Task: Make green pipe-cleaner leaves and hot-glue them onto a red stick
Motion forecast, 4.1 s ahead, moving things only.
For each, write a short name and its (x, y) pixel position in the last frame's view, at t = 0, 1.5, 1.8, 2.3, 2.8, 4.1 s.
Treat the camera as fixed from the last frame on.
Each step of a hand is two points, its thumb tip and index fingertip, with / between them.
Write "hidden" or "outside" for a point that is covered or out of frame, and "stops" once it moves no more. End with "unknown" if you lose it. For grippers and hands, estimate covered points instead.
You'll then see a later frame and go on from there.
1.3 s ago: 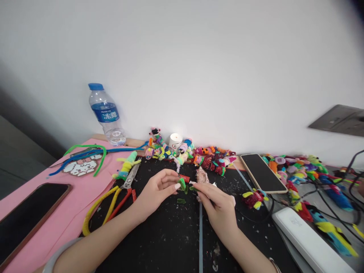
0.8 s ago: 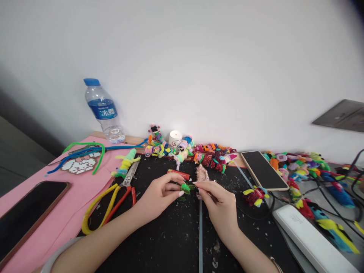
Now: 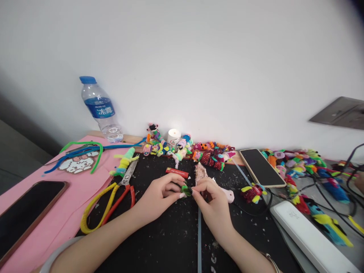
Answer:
right hand: (194, 189)/(194, 195) (196, 188)/(193, 191) (195, 189)/(193, 194) (195, 190)/(191, 187) (196, 192)/(190, 188) (195, 190)/(185, 183)

